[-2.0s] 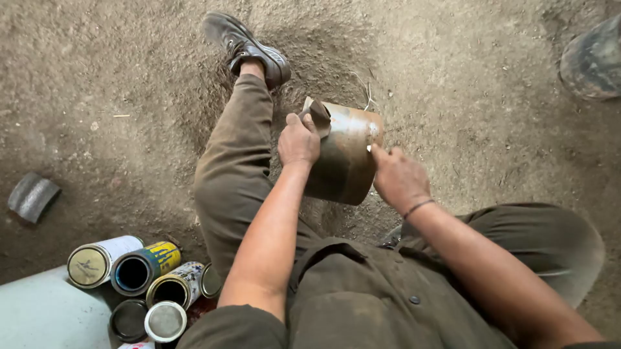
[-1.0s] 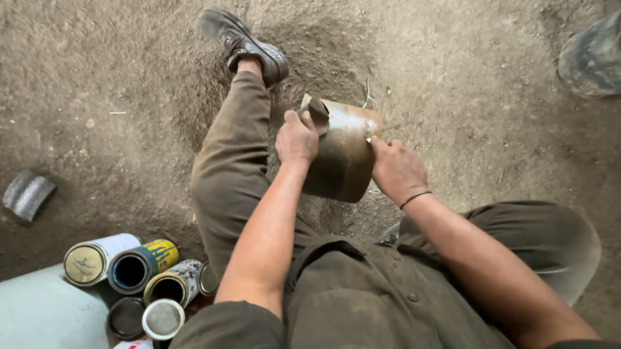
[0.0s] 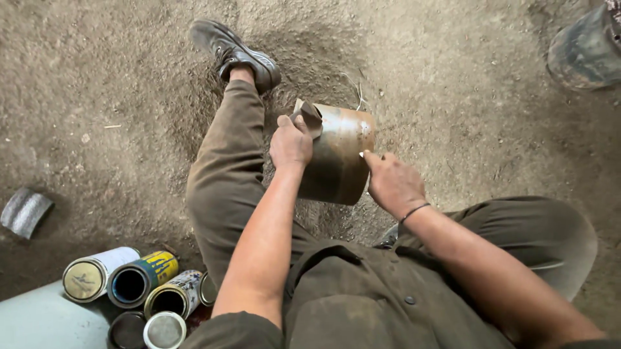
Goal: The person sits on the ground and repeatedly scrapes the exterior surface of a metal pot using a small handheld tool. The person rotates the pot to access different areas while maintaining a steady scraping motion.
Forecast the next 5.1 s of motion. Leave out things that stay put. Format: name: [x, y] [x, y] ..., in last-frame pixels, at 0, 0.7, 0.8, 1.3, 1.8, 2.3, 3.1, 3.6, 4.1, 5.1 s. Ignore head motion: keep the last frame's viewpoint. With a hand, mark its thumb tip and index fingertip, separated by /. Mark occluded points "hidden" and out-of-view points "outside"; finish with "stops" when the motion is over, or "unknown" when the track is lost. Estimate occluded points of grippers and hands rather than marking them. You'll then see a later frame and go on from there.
scraper knife with yellow-black handle: [370, 167] [370, 155] [370, 158] [369, 155] [369, 158] [371, 165] [371, 160] [374, 142] [378, 143] [378, 146]
right hand: [376, 165]/[365, 148] [376, 157]/[367, 145] [378, 159]/[366, 144] [377, 157]/[366, 141] [377, 157]/[368, 145] [375, 162]/[365, 145] [377, 155]/[369, 145] [381, 149]/[370, 140] [382, 142]/[379, 145] [383, 141]/[367, 134]

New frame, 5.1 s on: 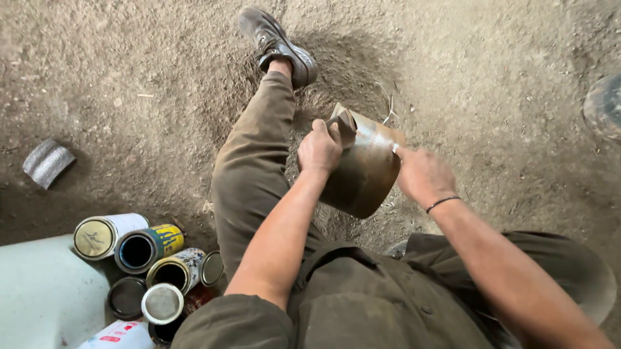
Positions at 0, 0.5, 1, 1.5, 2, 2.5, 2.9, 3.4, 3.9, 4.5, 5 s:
rusty metal pot: [360, 162] [361, 161] [360, 161] [361, 160] [361, 161] [359, 161] [359, 160] [358, 166] [356, 175] stops
scraper knife with yellow-black handle: [403, 160] [403, 161] [403, 158] [401, 158] [400, 164] [399, 152] [397, 169] [377, 163] [373, 181] [394, 177] [392, 167]
folded brown sandpaper: [344, 128] [345, 126] [344, 127] [343, 124] [346, 126] [344, 125] [333, 123] [331, 117] [336, 128] stops
left hand: [336, 124]/[322, 131] [337, 122]/[323, 129] [336, 123]/[323, 129] [335, 121]/[324, 129] [338, 122]/[325, 128] [335, 122]/[323, 129] [319, 121]/[316, 130] [315, 117]/[314, 128] [322, 125]/[320, 134] stops
right hand: [409, 156]/[393, 147] [408, 156]/[395, 152] [409, 159]/[395, 154] [403, 157]/[395, 152] [400, 159]/[397, 161] [404, 152]/[393, 143] [391, 169]/[389, 155] [383, 167]/[375, 159] [374, 183]/[370, 177] [370, 167]/[363, 164] [370, 163]/[365, 162]

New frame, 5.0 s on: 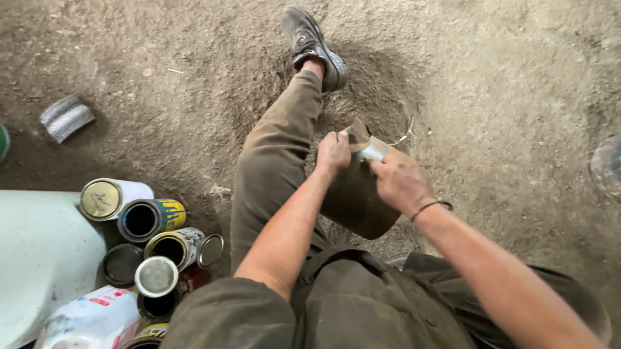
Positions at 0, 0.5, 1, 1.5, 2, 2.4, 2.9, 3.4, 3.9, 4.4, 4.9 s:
scraper knife with yellow-black handle: [406, 182] [417, 196] [414, 189] [409, 188] [455, 183] [441, 181] [436, 184] [430, 191] stops
folded brown sandpaper: [356, 135] [357, 136] [359, 136] [357, 139] [365, 138] [384, 183] [375, 165] [386, 176] [398, 177] [402, 176] [406, 158]
left hand: [342, 130]/[341, 140] [343, 132]/[342, 141] [345, 132]/[343, 142] [345, 132]/[340, 142] [358, 142]/[352, 141] [381, 174]/[369, 174] [369, 160]/[362, 164] [379, 175]/[373, 166] [380, 155]/[374, 151] [355, 137]/[340, 140] [357, 124]/[348, 132]
right hand: [384, 176]/[380, 173] [386, 181]/[375, 175] [388, 180]/[380, 176] [382, 176]/[374, 175] [444, 183]/[449, 172] [427, 186]/[432, 175] [413, 187]/[427, 176] [392, 178]/[388, 170] [392, 201]/[391, 176] [368, 204]/[397, 167] [376, 169]/[412, 147]

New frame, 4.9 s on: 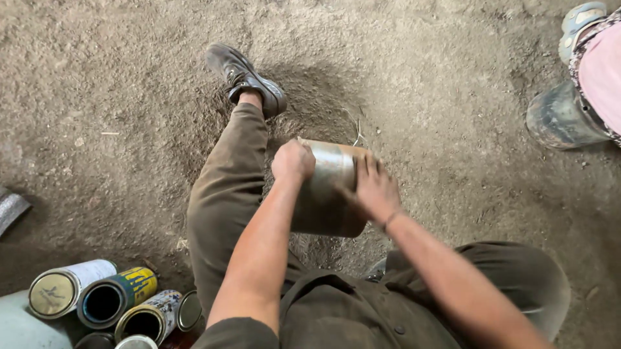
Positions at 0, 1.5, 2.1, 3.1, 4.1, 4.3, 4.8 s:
folded brown sandpaper: [360, 165] [362, 158] [362, 161] [342, 159] [341, 171] [360, 184] [360, 183]
right hand: [334, 182]/[364, 152] [336, 166]/[363, 140] [336, 174]/[364, 145] [319, 178]/[339, 141] [318, 212]/[331, 157] [344, 236]/[355, 178] [344, 236]/[354, 175]

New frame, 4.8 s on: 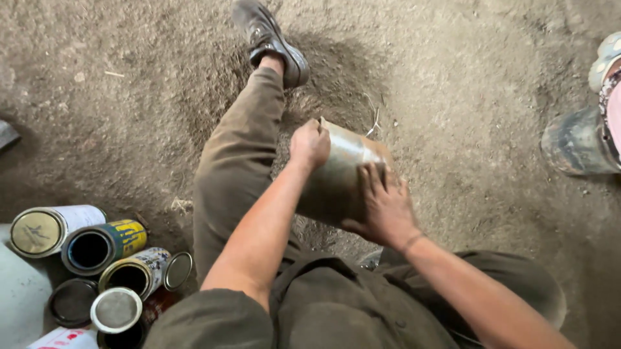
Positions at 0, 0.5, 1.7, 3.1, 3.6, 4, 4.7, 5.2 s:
rusty metal pot: [344, 174] [344, 176] [342, 172] [335, 178] [332, 182] stops
folded brown sandpaper: [371, 174] [374, 173] [344, 148] [360, 155] [363, 155] [361, 155] [360, 173] [354, 188]
left hand: [323, 126]/[319, 132] [325, 125]/[320, 133] [320, 124]/[320, 127] [318, 130]/[312, 138] [311, 135]/[304, 143] [310, 139]/[302, 146] stops
right hand: [345, 224]/[366, 164] [348, 224]/[368, 161] [316, 194]/[338, 135] [327, 179]/[361, 138] [327, 173]/[360, 141] [325, 179]/[358, 144] [321, 212]/[358, 164] [320, 227]/[352, 176]

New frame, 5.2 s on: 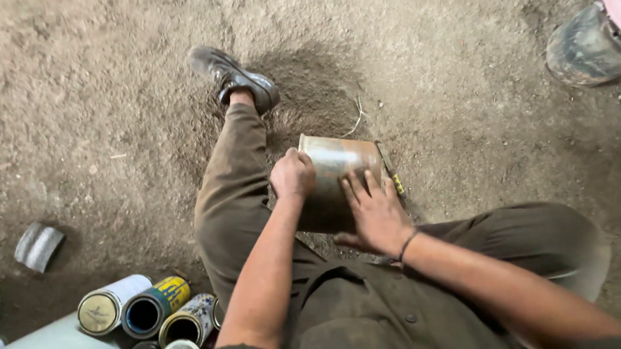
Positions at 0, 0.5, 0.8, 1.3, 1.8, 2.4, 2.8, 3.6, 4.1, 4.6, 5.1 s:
folded brown sandpaper: [355, 184] [366, 182] [365, 157] [372, 161] [378, 174] [373, 171] [375, 188] [364, 174] [344, 164] [313, 152] [320, 174]
left hand: [301, 152]/[298, 162] [304, 152]/[302, 161] [303, 150]/[301, 158] [303, 149]/[302, 158] [304, 148]/[302, 157] [305, 151]/[303, 159] [306, 143]/[304, 152] [305, 136]/[303, 145] [303, 145]/[305, 149] [304, 145]/[305, 143] [299, 146]/[312, 146]
right hand: [335, 232]/[350, 172] [345, 230]/[360, 171] [336, 186]/[362, 137] [344, 200]/[368, 148] [356, 220]/[376, 166] [353, 217]/[372, 163] [352, 236]/[367, 177] [340, 214]/[356, 159] [320, 214]/[335, 155] [306, 208]/[314, 155] [319, 194]/[308, 159]

